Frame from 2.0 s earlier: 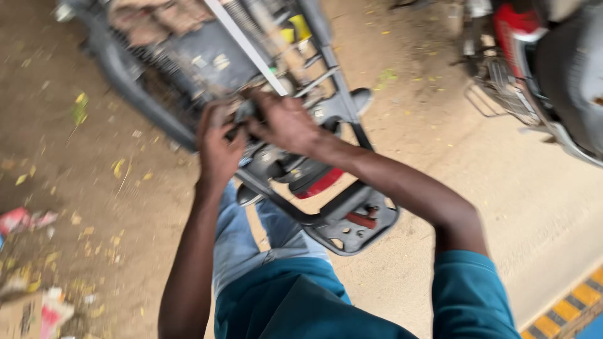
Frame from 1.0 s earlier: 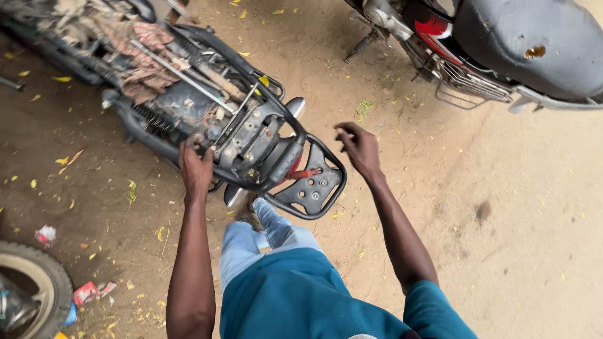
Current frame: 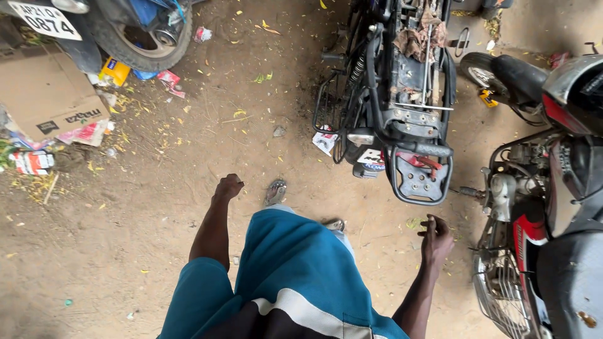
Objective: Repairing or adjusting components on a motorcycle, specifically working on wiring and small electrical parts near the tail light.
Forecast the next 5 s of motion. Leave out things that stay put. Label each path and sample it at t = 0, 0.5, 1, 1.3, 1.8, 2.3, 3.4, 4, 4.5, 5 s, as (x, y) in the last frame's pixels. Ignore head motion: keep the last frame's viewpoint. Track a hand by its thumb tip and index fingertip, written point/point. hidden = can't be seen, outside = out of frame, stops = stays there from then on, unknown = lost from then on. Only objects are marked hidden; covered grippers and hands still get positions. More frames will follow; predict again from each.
left hand: (245, 183)/(236, 178) (381, 114)/(385, 106) (574, 214)/(584, 210) (590, 210)/(598, 207) outside outside outside outside outside outside
right hand: (433, 217)/(430, 215) (479, 270)/(479, 264) (514, 314)/(509, 309) (530, 310)/(526, 304) (598, 291)/(593, 286) outside outside outside outside outside

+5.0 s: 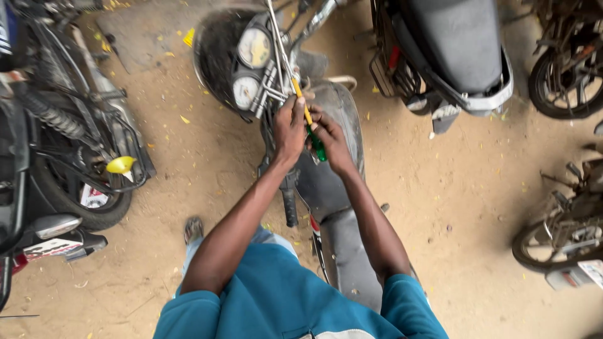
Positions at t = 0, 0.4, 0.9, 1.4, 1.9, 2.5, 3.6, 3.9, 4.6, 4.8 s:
yellow screwdriver with green handle: (307, 113) (246, 121) (40, 181) (55, 223) outside (15, 336) outside outside (122, 216) (170, 212)
left hand: (300, 99)/(312, 97) (243, 114)/(257, 121) (30, 182)/(58, 174) outside outside outside outside outside (94, 177)/(107, 175) (153, 183)/(151, 174)
right hand: (312, 125)/(307, 120) (261, 143)/(257, 127) (172, 212)/(179, 209) (77, 221)/(60, 207) (26, 289)/(14, 282) (60, 315)/(42, 306) (66, 278)/(67, 257) (68, 270)/(67, 248) (134, 242)/(132, 236) (176, 237)/(175, 230)

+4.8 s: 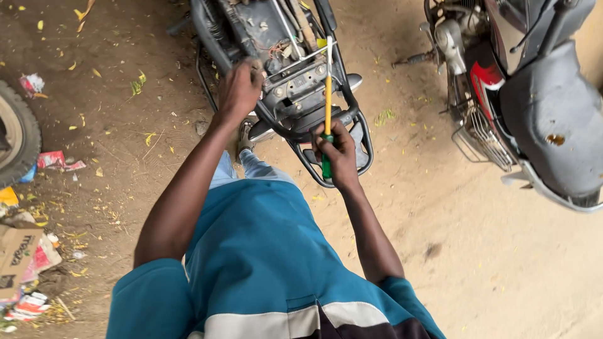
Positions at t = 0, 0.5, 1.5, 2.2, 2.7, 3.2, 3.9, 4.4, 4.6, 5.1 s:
yellow screwdriver with green handle: (328, 115) (332, 142) (305, 113) (306, 108) (305, 105) (306, 96) (298, 105) (309, 105) (304, 94) (301, 94)
round grey flasher relay: (258, 73) (274, 81) (299, 60) (300, 55) (300, 53) (303, 46) (298, 56) (294, 60) (295, 54) (295, 53)
left hand: (261, 75)/(257, 64) (277, 90)/(265, 73) (304, 51)/(303, 55) (306, 46)/(307, 55) (308, 42)/(307, 55) (305, 28)/(303, 52) (301, 33)/(298, 59) (294, 31)/(292, 62) (296, 26)/(293, 59) (296, 27)/(294, 59)
right hand: (318, 140)/(318, 133) (323, 156)/(321, 153) (296, 122)/(299, 118) (300, 122)/(307, 113) (300, 119)/(308, 110) (304, 115)/(312, 102) (296, 115)/(301, 112) (304, 115)/(307, 105) (298, 108)/(309, 92) (295, 111)/(306, 90)

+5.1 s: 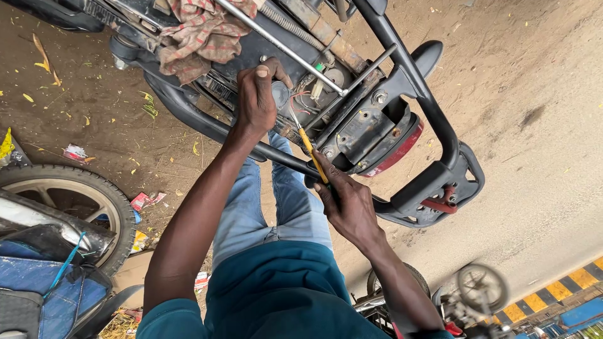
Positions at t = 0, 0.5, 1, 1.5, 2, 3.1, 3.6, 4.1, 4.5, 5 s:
yellow screwdriver with green handle: (313, 155) (313, 155) (307, 145) (335, 147) (348, 121) (314, 104) (310, 65) (288, 46) (299, 31) (297, 27)
round grey flasher relay: (279, 94) (280, 95) (280, 92) (278, 95) (298, 67) (273, 71) (272, 71) (280, 67) (285, 52) (283, 47)
left hand: (260, 69)/(282, 87) (262, 71)/(283, 88) (265, 67)/(283, 84) (256, 78)/(279, 88) (302, 64)/(305, 60) (286, 79)/(271, 61) (282, 84)/(261, 64) (290, 78)/(264, 53) (293, 65)/(277, 57) (291, 63)/(284, 61)
right hand: (315, 186)/(318, 148) (316, 186)/(319, 149) (315, 181)/(315, 144) (335, 175)/(339, 139) (348, 142)/(344, 126) (321, 117)/(328, 105) (307, 89)/(310, 70) (280, 76)/(287, 58) (281, 68)/(283, 38) (283, 61)/(280, 36)

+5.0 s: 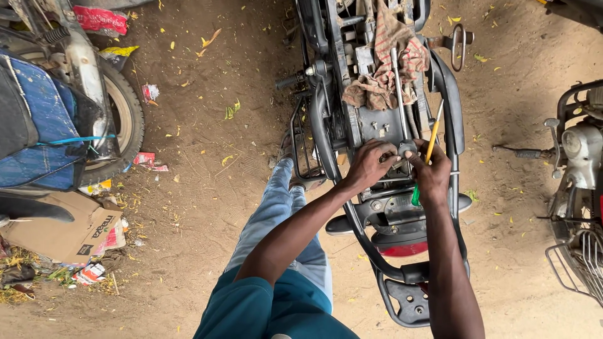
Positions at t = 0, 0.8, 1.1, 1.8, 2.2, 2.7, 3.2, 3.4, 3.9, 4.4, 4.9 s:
yellow screwdriver with green handle: (431, 148) (429, 144) (429, 145) (425, 137) (422, 136) (437, 134) (428, 182) (429, 181) (432, 181) stops
left hand: (398, 160)/(394, 155) (402, 160)/(397, 135) (403, 161)/(400, 135) (405, 158)/(401, 133) (405, 158)/(397, 128) (398, 162)/(396, 136) (394, 163)/(401, 140) (394, 163)/(401, 140) (394, 162)/(402, 138) stops
right hand: (406, 155)/(414, 143) (411, 148)/(415, 141) (409, 148)/(415, 141) (410, 143)/(413, 150) (409, 143)/(412, 153) (434, 144)/(431, 141) (439, 193)/(434, 180) (437, 192)/(435, 179) (444, 195)/(436, 181) (440, 196)/(438, 183) (443, 194)/(443, 184)

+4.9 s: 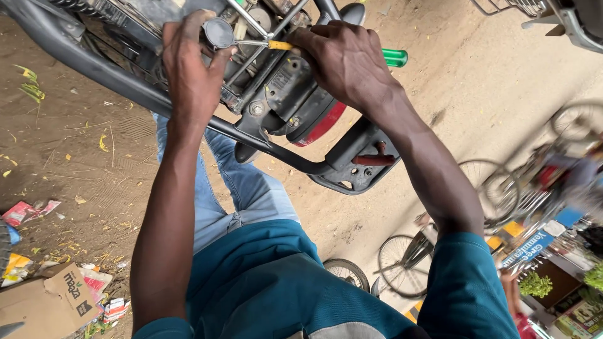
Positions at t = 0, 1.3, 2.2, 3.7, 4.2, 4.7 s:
yellow screwdriver with green handle: (285, 46) (273, 54) (274, 51) hidden (252, 53) (247, 54)
round grey flasher relay: (219, 34) (211, 41) (210, 41) (187, 47) (193, 50) (193, 51)
left hand: (232, 52)/(211, 15) (225, 56)/(203, 25) (221, 54)/(199, 25) (197, 61)/(176, 24) (207, 65)/(185, 29) (208, 67)/(183, 30)
right hand: (303, 49)/(295, 35) (284, 64)/(285, 46) (287, 58)/(287, 43) unknown

